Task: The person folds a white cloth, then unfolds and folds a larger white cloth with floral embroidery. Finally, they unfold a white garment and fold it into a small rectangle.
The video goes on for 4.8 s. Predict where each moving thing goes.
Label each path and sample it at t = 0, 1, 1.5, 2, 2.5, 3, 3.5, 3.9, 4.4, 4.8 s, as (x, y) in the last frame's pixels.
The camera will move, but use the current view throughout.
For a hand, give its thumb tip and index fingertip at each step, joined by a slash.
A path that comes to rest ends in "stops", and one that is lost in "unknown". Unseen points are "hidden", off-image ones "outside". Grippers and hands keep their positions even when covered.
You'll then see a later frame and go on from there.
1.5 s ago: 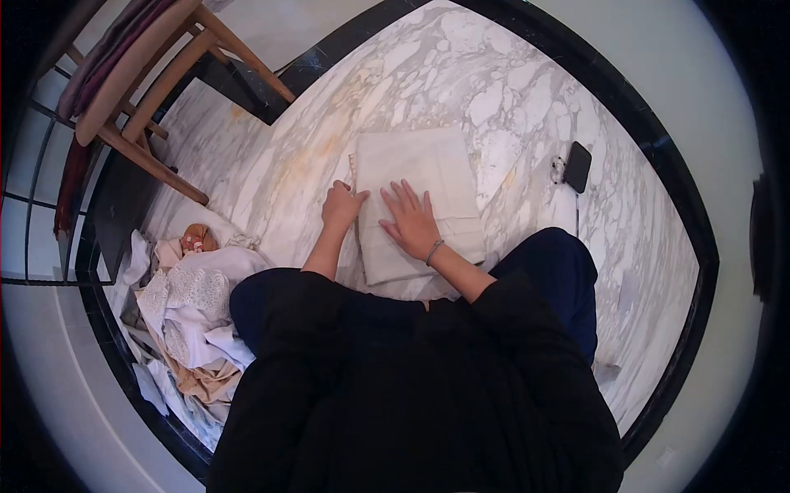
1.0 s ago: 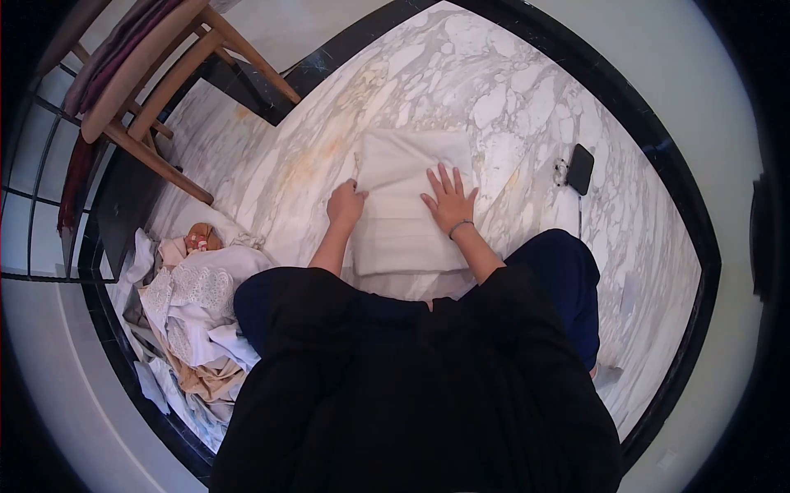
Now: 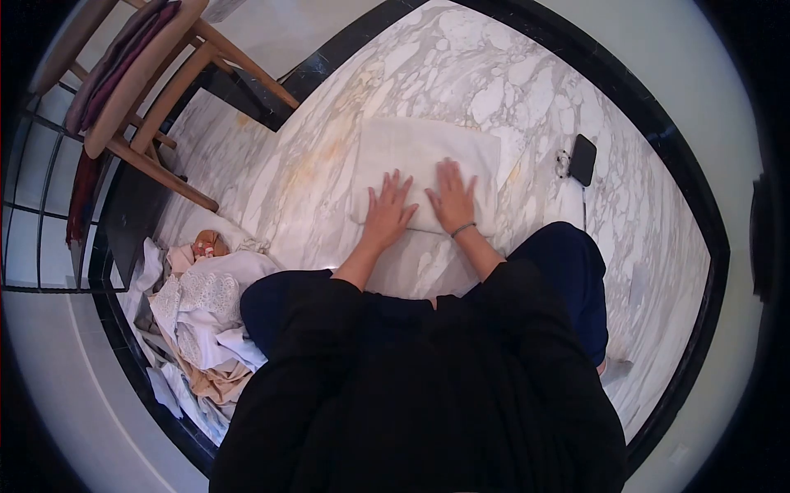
folded cream cloth: (427, 175) (412, 179) (448, 174) (432, 190) (431, 181) (416, 183) (423, 183) (414, 181) (417, 183) (415, 188)
left hand: (416, 207)/(408, 178) (416, 242)/(418, 191) (407, 202)/(416, 167) (389, 206)/(375, 207) (412, 202)/(419, 200) (387, 193)/(398, 190) (411, 218)/(409, 207) (362, 190)/(356, 189) (423, 235)/(404, 188) unknown
right hand: (429, 191)/(440, 165) (447, 188)/(469, 176) (466, 137)/(460, 139) (428, 172)/(422, 173) (419, 163)/(409, 163) (430, 187)/(429, 183) (438, 202)/(451, 189) (423, 201)/(439, 177) (438, 183)/(459, 149) (389, 182)/(385, 158)

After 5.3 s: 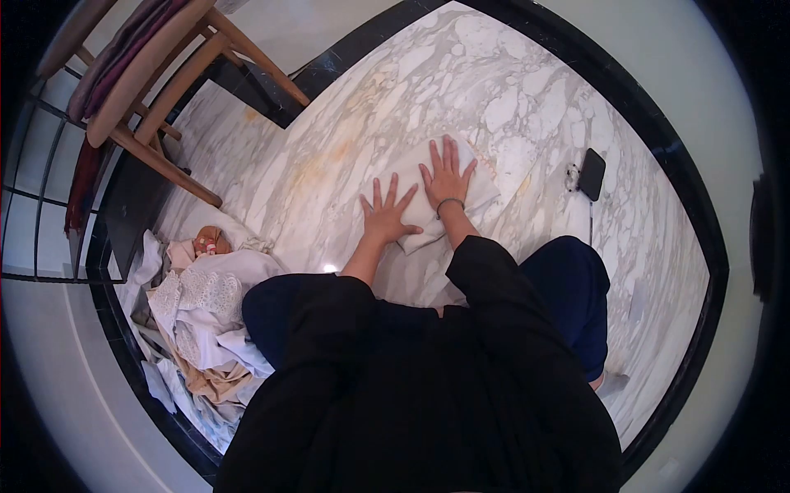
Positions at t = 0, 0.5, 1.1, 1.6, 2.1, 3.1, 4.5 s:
folded cream cloth: (428, 192) (424, 191) (433, 208) (426, 207) (425, 207) (433, 208) (40, 139)
left hand: (421, 234)/(415, 187) (397, 203)/(383, 173) (404, 195)/(389, 187) (380, 192)/(354, 176) (429, 220)/(423, 189) (411, 176)/(428, 180) (257, 167)/(273, 151)
right hand: (424, 165)/(435, 140) (444, 168)/(468, 141) (453, 208)/(494, 179) (476, 200)/(499, 169) (429, 210)/(431, 181) (471, 197)/(455, 196) unknown

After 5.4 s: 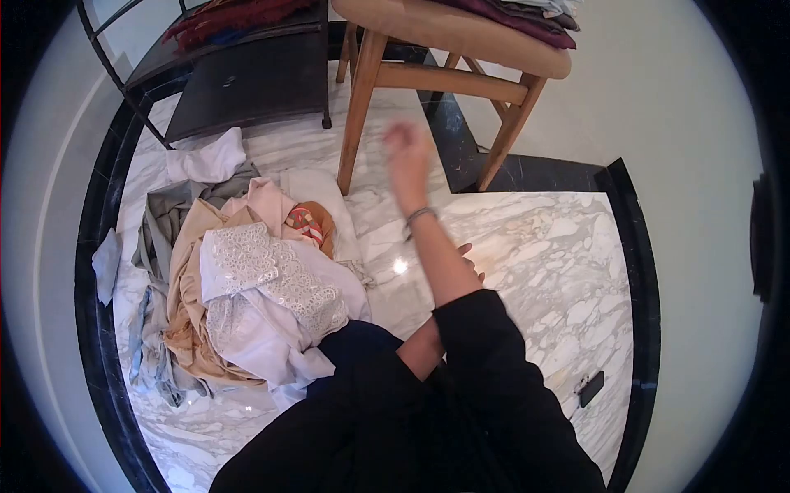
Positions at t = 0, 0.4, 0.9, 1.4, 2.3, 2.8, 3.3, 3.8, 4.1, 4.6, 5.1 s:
cream garment with floral embroidery and peach trim: (330, 203) (328, 206) (404, 262) (486, 346) (497, 328) (497, 324) (504, 317) stops
left hand: (448, 259)/(465, 250) (489, 288)/(498, 287) (522, 333)/(525, 332) (488, 355)/(474, 345) (499, 317)/(490, 304) (497, 337)/(489, 321) (521, 285)/(509, 280) (534, 368)/(542, 346) (534, 377)/(533, 361) (534, 362)/(528, 357) (533, 366)/(531, 360)
right hand: (393, 131)/(395, 128) (336, 252)/(353, 241) (473, 263)/(454, 248) (510, 389)/(519, 375) (551, 367)/(547, 359) (534, 363)/(531, 362) (548, 361)/(543, 363) (539, 364)/(538, 361) (532, 368)/(531, 362) (542, 368)/(536, 367) (541, 367)/(538, 370)

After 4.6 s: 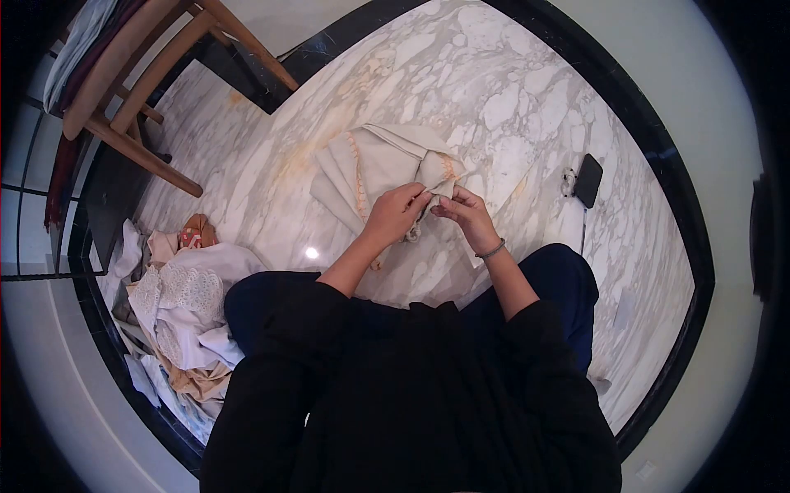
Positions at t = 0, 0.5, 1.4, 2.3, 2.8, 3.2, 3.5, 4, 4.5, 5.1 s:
cream garment with floral embroidery and peach trim: (389, 175) (388, 176) (433, 175) (442, 291) (433, 281) (431, 278) (429, 282) (406, 251) (371, 253) (353, 249)
left hand: (428, 198)/(421, 197) (432, 204)/(430, 198) (156, 158)/(171, 140) (210, 183)/(224, 165) (446, 264)/(462, 235) (450, 264)/(452, 244) (450, 262)/(457, 226) (322, 178)/(325, 163) (106, 210)/(112, 198) (110, 208)/(118, 198)
right hand: (445, 198)/(441, 201) (446, 198)/(447, 203) (669, 229)/(666, 214) (693, 266)/(688, 239) (501, 244)/(496, 231) (471, 265)/(472, 235) (471, 261)/(467, 234) (481, 233)/(489, 202) (520, 217)/(521, 206) (425, 268)/(423, 257)

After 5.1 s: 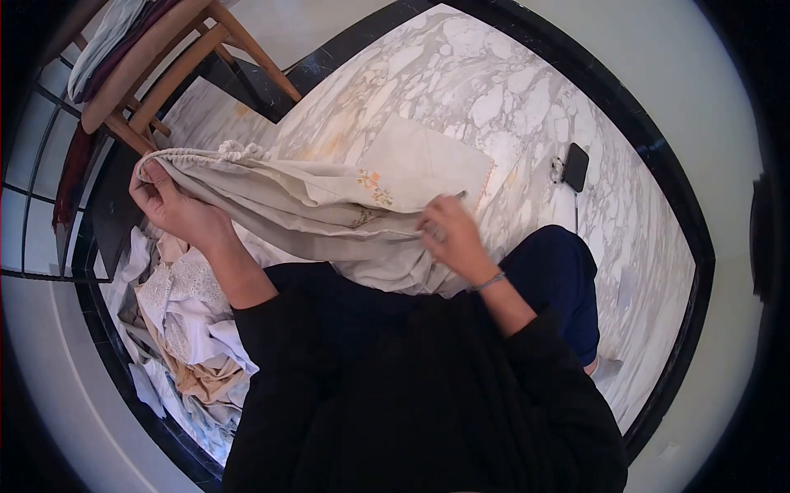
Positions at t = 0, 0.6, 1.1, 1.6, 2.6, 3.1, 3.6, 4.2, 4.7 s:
cream garment with floral embroidery and peach trim: (364, 210) (346, 309) (375, 95) hidden (602, 103) hidden (497, 256) (433, 102) (422, 93)
left hand: (146, 166)/(152, 162) (76, 318)/(68, 314) (81, 44)/(81, 55) unknown
right hand: (428, 240)/(425, 229) (647, 388)/(650, 355) unknown

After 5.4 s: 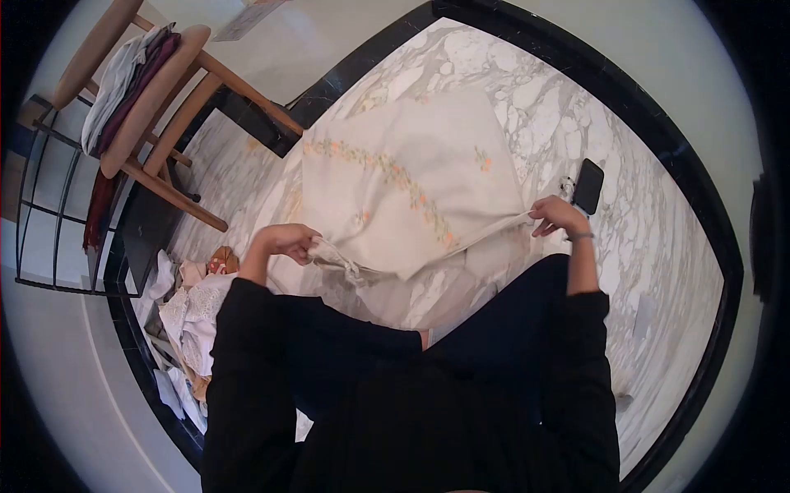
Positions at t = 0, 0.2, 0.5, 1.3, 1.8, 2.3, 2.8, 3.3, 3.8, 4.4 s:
cream garment with floral embroidery and peach trim: (407, 185) (410, 218) (376, 168) (374, 480) (396, 436) (462, 346) (447, 366) (382, 331) (234, 432) (361, 311)
left hand: (311, 244)/(319, 244) (226, 161)/(243, 153) unknown
right hand: (534, 212)/(533, 213) (614, 164)/(590, 148) unknown

